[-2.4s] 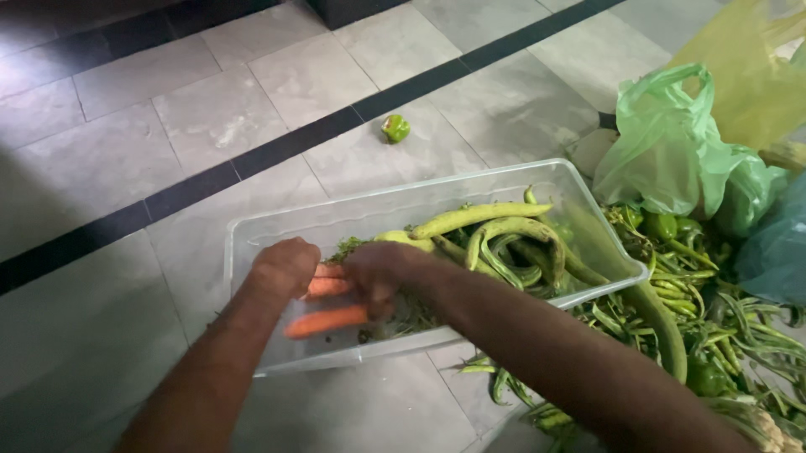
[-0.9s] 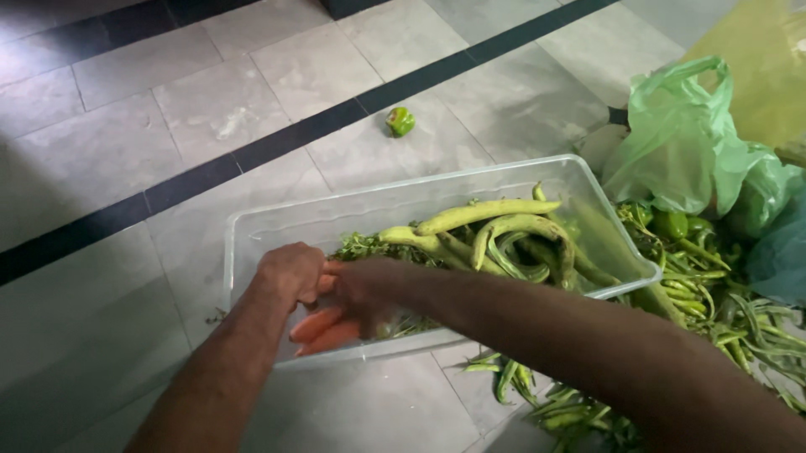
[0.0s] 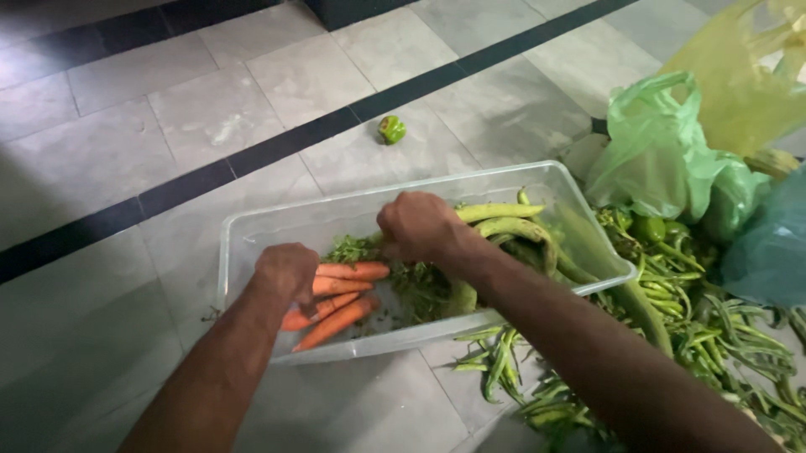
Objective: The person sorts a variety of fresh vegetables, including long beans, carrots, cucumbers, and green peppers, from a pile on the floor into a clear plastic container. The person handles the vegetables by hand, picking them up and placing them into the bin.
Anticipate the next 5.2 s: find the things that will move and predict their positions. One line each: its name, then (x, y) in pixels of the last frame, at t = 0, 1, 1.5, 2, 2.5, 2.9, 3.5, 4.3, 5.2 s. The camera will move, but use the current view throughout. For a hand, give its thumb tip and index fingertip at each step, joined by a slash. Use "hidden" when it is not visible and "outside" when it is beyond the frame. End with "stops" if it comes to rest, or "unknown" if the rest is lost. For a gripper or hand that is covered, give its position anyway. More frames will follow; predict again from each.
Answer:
curved pale green cucumber: (453, 279) (372, 263) (353, 273) (357, 266) (361, 273) (331, 297) stops
long slender pale green cucumber: (494, 211) (494, 211) (494, 211) (494, 211) (494, 211) (494, 211) (468, 246) (326, 322) (365, 370)
left hand: (306, 317)/(300, 285) (346, 267)/(349, 256) (297, 277)/(302, 268) (304, 268)/(305, 265) (315, 276)/(300, 267) (411, 252)/(408, 241) (435, 249)/(442, 225) (294, 311)/(281, 298) (315, 300)/(304, 278)
right hand: (392, 250)/(397, 236) (343, 248)/(358, 239) (370, 297)/(376, 267) (369, 278)/(372, 253) (369, 287)/(379, 258) (447, 241)/(443, 234) (465, 259)/(466, 222) (335, 301)/(339, 284) (336, 288)/(359, 272)

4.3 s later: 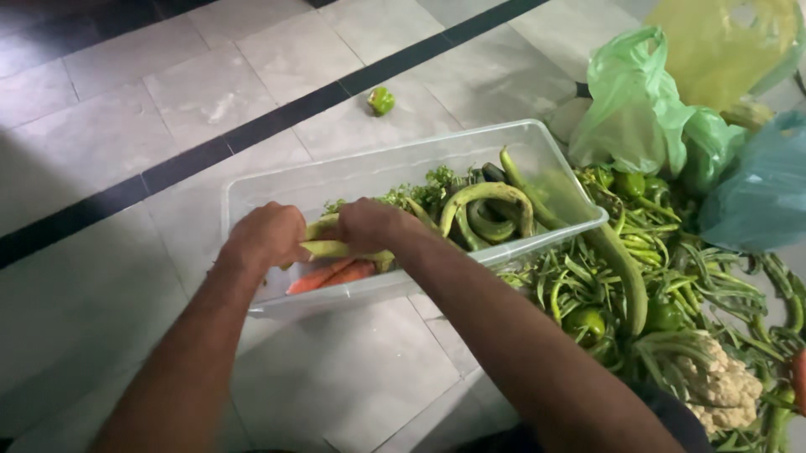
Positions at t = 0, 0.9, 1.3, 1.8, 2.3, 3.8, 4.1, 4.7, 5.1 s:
long slender pale green cucumber: (327, 249) (349, 260) stops
hook-shaped pale green cucumber: (489, 190) (489, 190) (489, 190) (464, 199) (386, 206) (337, 237) (338, 236) (344, 233) (329, 239)
left hand: (303, 261)/(291, 250) (322, 253)/(311, 234) (415, 214)/(410, 198) (444, 213)/(440, 205) (357, 225)/(346, 218) (320, 248)/(308, 228) (315, 249)/(304, 231) (331, 228)/(314, 220) (443, 194)/(455, 180)
right hand: (339, 253)/(344, 240) (340, 240)/(361, 227) (435, 207)/(437, 198) (482, 201)/(481, 186) (413, 229)/(415, 210) (349, 236)/(369, 223) (376, 252)/(371, 242) (367, 217)/(372, 214) (480, 182)/(486, 181)

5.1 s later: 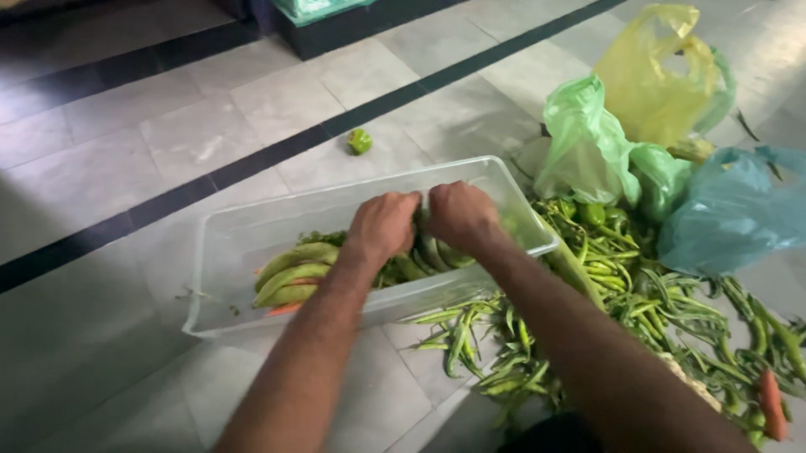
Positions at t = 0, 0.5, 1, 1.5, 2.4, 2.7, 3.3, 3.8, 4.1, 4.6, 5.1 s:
long tapered green cucumber: (473, 211) (457, 202) (441, 194) (437, 190) (291, 259) stops
left hand: (403, 224)/(413, 211) (422, 241)/(431, 206) (436, 221)/(426, 193) (415, 180)/(409, 181) (274, 274)/(270, 260) (276, 282)/(270, 267) (265, 292)/(267, 283) (269, 294)/(263, 281) (261, 292)/(261, 285) (267, 284)/(267, 276) (270, 285)/(270, 267)
right hand: (436, 212)/(443, 211) (469, 210)/(474, 185) (440, 212)/(435, 188) (444, 213)/(446, 189) (316, 271)/(317, 256) (311, 273)/(312, 252) (314, 276)/(322, 269) (326, 282)/(315, 266) (325, 282)/(316, 273) (316, 280)/(315, 269) (295, 285)/(318, 253)

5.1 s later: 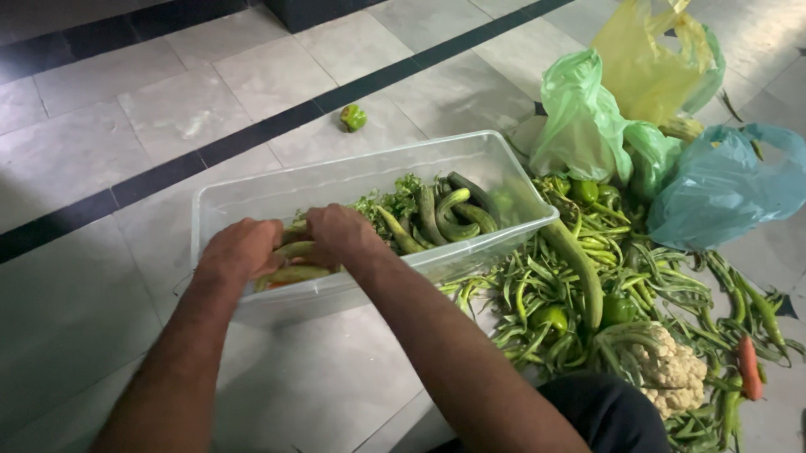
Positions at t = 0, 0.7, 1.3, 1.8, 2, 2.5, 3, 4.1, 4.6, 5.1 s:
long tapered green cucumber: (295, 233) (292, 231) (292, 229) (324, 236) (339, 238) stops
orange carrot: (748, 366) (748, 366) (748, 366) (748, 366) (748, 366) (748, 366) (748, 366) hidden hidden (680, 222)
short ribbed green cucumber: hidden hidden hidden hidden hidden hidden hidden (650, 277) (643, 256) (616, 169)
left hand: (272, 264)/(273, 246) (276, 262)/(289, 219) (283, 260)/(287, 230) (296, 229)/(293, 218) (354, 197)/(346, 186) (560, 192)/(576, 178) (629, 253)/(650, 232) (650, 297)/(635, 281) (655, 256)/(629, 269) (636, 184)/(630, 186)
right hand: (298, 264)/(320, 233) (308, 264)/(318, 240) (304, 259)/(320, 232) (307, 208)/(319, 204) (371, 192)/(383, 190) (557, 201)/(562, 196) (623, 263)/(636, 247) (725, 335)/(731, 318) (712, 286)/(723, 269) (673, 199)/(691, 193)

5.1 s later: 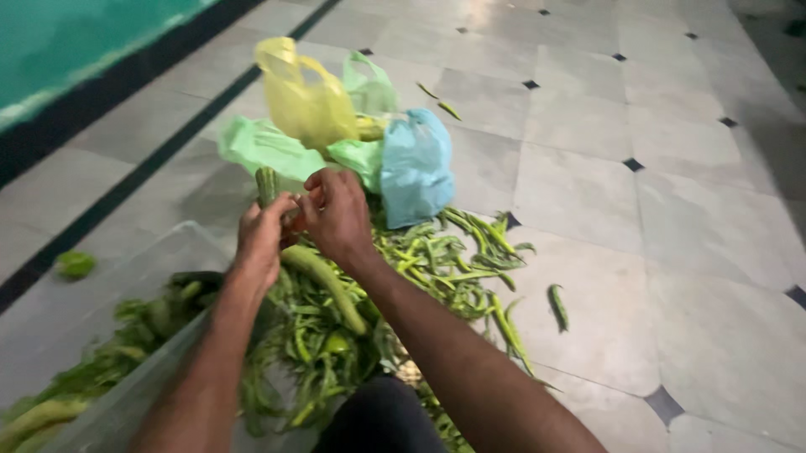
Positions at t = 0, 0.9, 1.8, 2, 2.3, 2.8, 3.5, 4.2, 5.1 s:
orange carrot: (297, 220) (76, 330) outside outside hidden hidden hidden hidden hidden
short ribbed green cucumber: (267, 195) (63, 330) (24, 381) (16, 393) (2, 411) hidden hidden hidden hidden
left hand: (288, 198)/(292, 199) (72, 328)/(75, 338) outside outside outside outside/(24, 446) outside outside (22, 419)/(31, 396)
right hand: (303, 200)/(312, 190) (87, 311)/(107, 289) outside outside/(8, 417) (11, 435)/(36, 412) (31, 425)/(50, 409) (59, 447)/(56, 450) outside/(57, 448) (14, 427)/(58, 381)

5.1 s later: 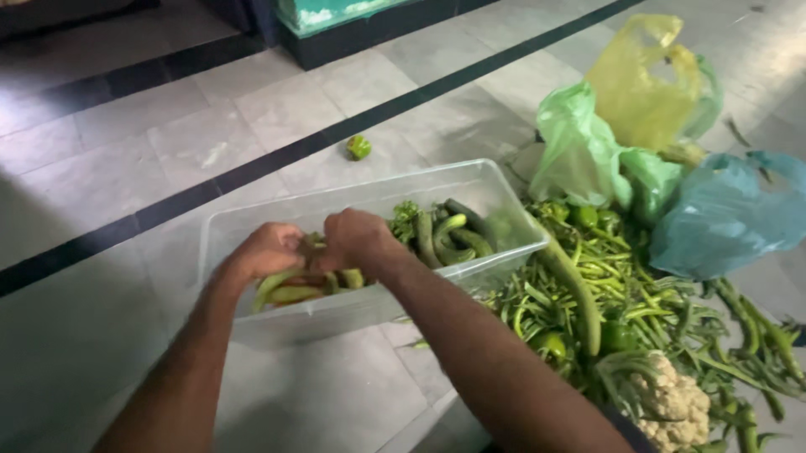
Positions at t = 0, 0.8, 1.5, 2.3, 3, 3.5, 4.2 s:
large thick pale green cucumber: (565, 272) (565, 272) (565, 272) (565, 272) (556, 257) (618, 191) (375, 219)
curled dark green cucumber: (443, 242) (444, 218) (444, 223) (449, 234) (449, 234) (449, 234) hidden
left hand: (303, 260)/(311, 247) (429, 222)/(436, 208) (440, 228)/(437, 213) (542, 200)/(538, 198) (563, 251)/(538, 242) (607, 203)/(604, 166) (331, 241)/(317, 215)
right hand: (317, 269)/(343, 250) (443, 232)/(468, 235) (451, 241)/(468, 233) (547, 211)/(554, 206) (553, 275)/(562, 276) (625, 211)/(626, 190) (385, 233)/(384, 209)

